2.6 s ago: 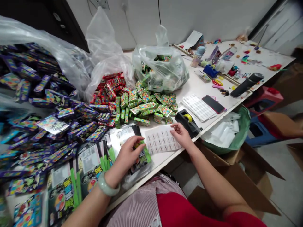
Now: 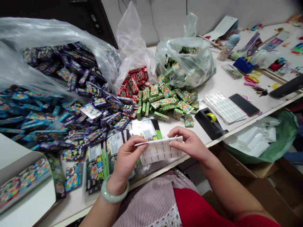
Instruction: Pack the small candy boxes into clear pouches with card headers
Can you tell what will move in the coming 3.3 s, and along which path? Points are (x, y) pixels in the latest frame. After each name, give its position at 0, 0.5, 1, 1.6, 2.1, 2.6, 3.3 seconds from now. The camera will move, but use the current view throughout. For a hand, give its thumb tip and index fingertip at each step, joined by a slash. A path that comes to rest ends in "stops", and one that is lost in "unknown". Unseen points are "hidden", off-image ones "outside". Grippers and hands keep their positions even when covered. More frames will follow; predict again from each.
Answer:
white sticker sheet: (160, 150) (160, 151) (159, 154) (173, 145) (181, 134) stops
green candy box: (184, 107) (184, 107) (184, 107) (184, 107) (187, 106) (185, 135) (183, 138)
left hand: (147, 144)/(146, 142) (146, 144)/(146, 141) (145, 143)/(144, 144) (160, 137)/(157, 135) (168, 129)/(167, 130) (169, 128)/(168, 129) (175, 144)/(175, 144)
right hand: (168, 142)/(170, 138) (168, 140)/(172, 142) (168, 140)/(174, 143) (180, 132)/(183, 135) (186, 113)/(189, 104) (193, 141)/(189, 134) (192, 145)/(186, 138)

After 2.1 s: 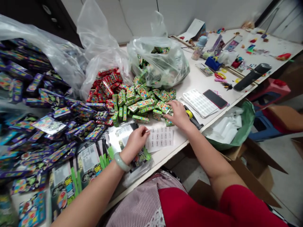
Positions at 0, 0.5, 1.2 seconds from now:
green candy box: (164, 108) (165, 137) (163, 140)
left hand: (148, 133)/(147, 135) (149, 132)/(149, 133) (157, 148)/(157, 147)
right hand: (165, 114)/(166, 105) (174, 142)/(169, 135) (174, 145)/(167, 140)

